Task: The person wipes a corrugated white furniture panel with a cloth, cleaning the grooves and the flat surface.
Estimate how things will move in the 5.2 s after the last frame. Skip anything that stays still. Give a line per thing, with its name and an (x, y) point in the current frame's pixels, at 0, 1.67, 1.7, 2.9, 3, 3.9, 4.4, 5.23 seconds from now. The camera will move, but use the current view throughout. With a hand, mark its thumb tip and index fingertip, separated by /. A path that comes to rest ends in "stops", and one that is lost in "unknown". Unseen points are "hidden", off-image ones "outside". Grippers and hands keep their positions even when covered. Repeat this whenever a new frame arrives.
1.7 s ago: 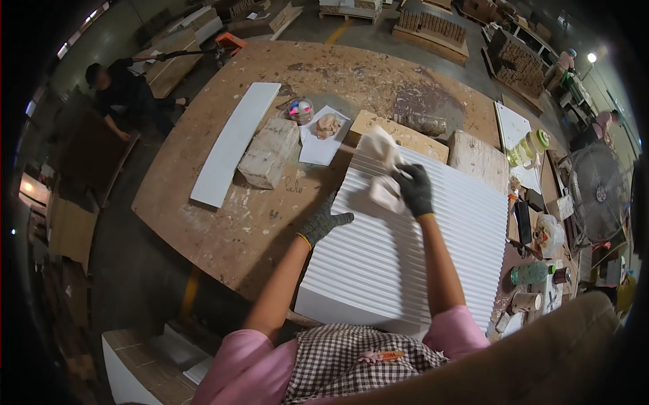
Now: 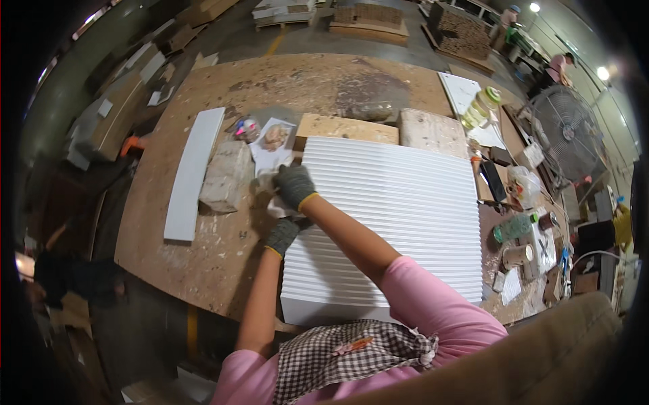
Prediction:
white wiping cloth: (270, 190) (394, 254) (397, 255) (503, 271) (501, 256) (457, 227) (499, 249) (304, 240)
left hand: (338, 214)/(342, 204) (353, 278)/(357, 259) (353, 278)/(356, 259) (363, 281)/(362, 261) unknown
right hand: (323, 183)/(322, 183) (408, 286)/(411, 281) (415, 286)/(418, 279) (515, 256)/(517, 245) (516, 242)/(521, 231) (463, 236)/(463, 231) (504, 249)/(508, 242) (294, 225)/(294, 216)

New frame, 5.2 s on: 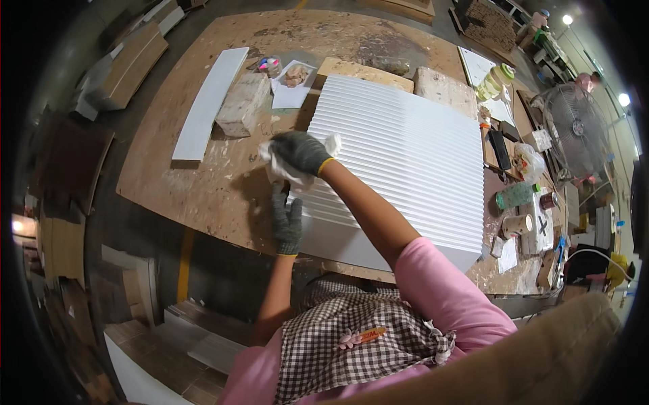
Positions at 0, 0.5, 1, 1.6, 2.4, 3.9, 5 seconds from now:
white wiping cloth: (284, 168) (340, 188) (291, 169) (452, 216) (423, 208) (478, 170) (494, 220)
left hand: (295, 205)/(275, 189) (315, 235)/(282, 210) (295, 221)/(272, 203) (291, 214)/(272, 196) (290, 213)/(275, 195) (297, 197)/(295, 182) (294, 194)/(293, 180)
right hand: (273, 150)/(273, 144) (347, 203)/(356, 173) (297, 189)/(294, 175) (460, 202)/(460, 199) (433, 234)/(441, 222) (477, 182)/(479, 174) (486, 236)/(487, 225)

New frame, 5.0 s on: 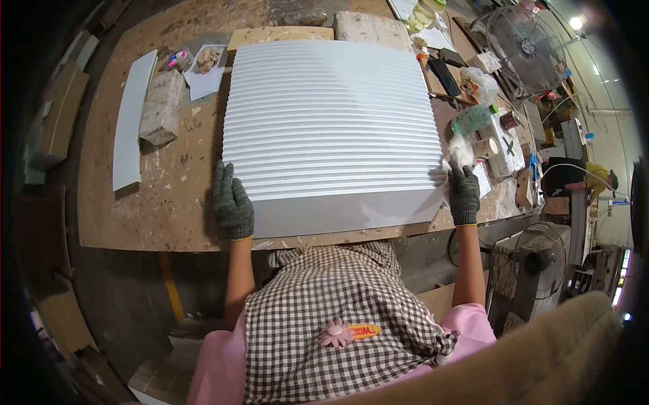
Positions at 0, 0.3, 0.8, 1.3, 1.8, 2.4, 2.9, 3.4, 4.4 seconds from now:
white wiping cloth: (458, 154) (317, 177) (383, 159) (226, 166) (249, 175) (323, 180) (371, 165) (243, 140) (367, 75)
left hand: (233, 180)/(229, 165) (231, 182)/(227, 168) (232, 202)/(224, 191) (252, 193)/(242, 188) (243, 199)/(238, 195) (244, 204)/(243, 198) (230, 204)/(223, 189) (244, 171)/(219, 152) (237, 179)/(228, 167)
right hand: (453, 172)/(452, 160) (341, 209)/(334, 196) (403, 153)/(404, 138) (227, 153)/(223, 146) (260, 183)/(261, 181) (310, 223)/(294, 208) (370, 178)/(366, 166) (240, 161)/(240, 139) (323, 80)/(331, 66)

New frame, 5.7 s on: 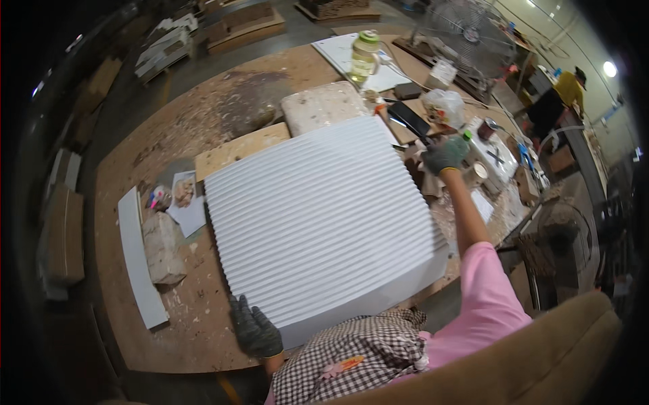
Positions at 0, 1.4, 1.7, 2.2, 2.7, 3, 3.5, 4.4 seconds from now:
white wiping cloth: (426, 167) (349, 121) (374, 111) (368, 119) (351, 143) (415, 158) (290, 156) (379, 225)
left hand: (254, 307)/(244, 296) (254, 314)/(241, 302) (257, 309)/(245, 299) (256, 311)/(244, 301) (253, 310)/(242, 299) (253, 308)/(242, 297) (253, 310)/(241, 298) (246, 290)/(236, 280)
right hand: (424, 143)/(429, 140) (327, 142)/(327, 131) (369, 124)/(375, 121) (350, 137)/(354, 128) (354, 174)/(347, 165) (406, 141)/(410, 139) (286, 197)/(279, 182) (395, 245)/(403, 239)

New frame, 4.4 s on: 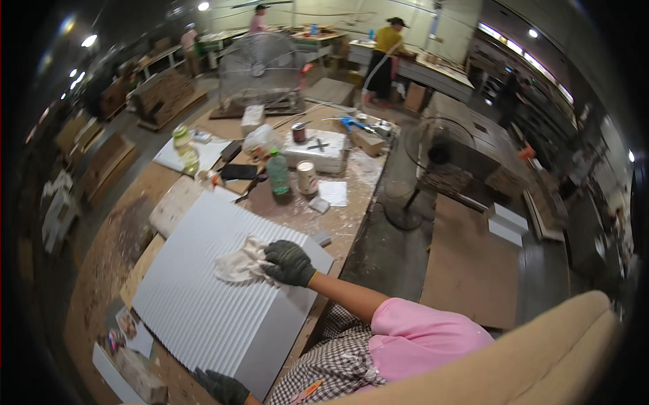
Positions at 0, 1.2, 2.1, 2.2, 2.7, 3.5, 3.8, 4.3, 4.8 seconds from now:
white wiping cloth: (243, 263) (247, 232) (203, 249) (234, 200) (196, 243) (152, 311) (163, 289) (156, 300) (172, 285)
left hand: (206, 372)/(197, 370) (228, 337)/(212, 332) (234, 339)/(217, 336) (234, 337)/(216, 334) (236, 329)/(217, 329) (239, 327)/(221, 328) (238, 328)/(221, 329) (237, 328)/(219, 329) (207, 364)/(193, 376)
right hand: (264, 268)/(269, 260) (237, 231)/(245, 229) (207, 269)/(197, 258) (229, 223)/(224, 218) (183, 263)/(182, 240) (155, 317)/(152, 315) (164, 298)/(160, 295) (155, 311)/(153, 308) (183, 289)/(175, 285)

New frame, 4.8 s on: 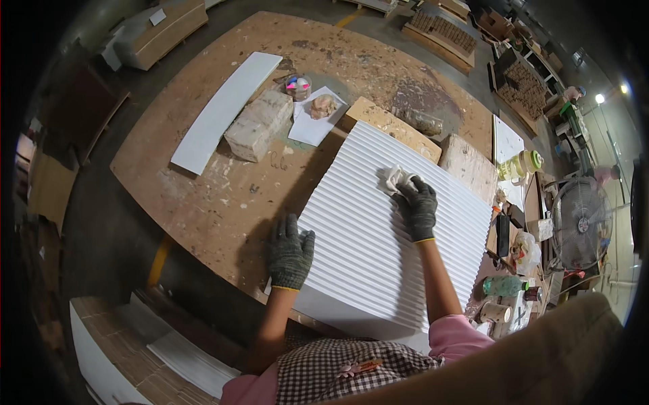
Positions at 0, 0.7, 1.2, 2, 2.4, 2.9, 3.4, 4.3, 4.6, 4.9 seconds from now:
white wiping cloth: (399, 180) (375, 180) (357, 164) (479, 233) (371, 187) (400, 220) (423, 260) (461, 314) stops
left hand: (313, 235)/(292, 213) (308, 233)/(290, 217) (306, 233)/(289, 217) (304, 227)/(290, 211) (296, 229)/(286, 215) (293, 223)/(283, 211) (289, 217)/(279, 204) (281, 214)/(271, 203) (281, 215)/(271, 203) (269, 212)/(261, 203)
right hand: (395, 194)/(400, 184) (379, 193)/(380, 184) (356, 167)/(359, 163) (478, 242)/(481, 234) (350, 204)/(364, 186) (400, 236)/(405, 221) (422, 276)/(429, 264) (516, 312)/(514, 314) (520, 316)/(519, 315) (508, 306)/(511, 306)

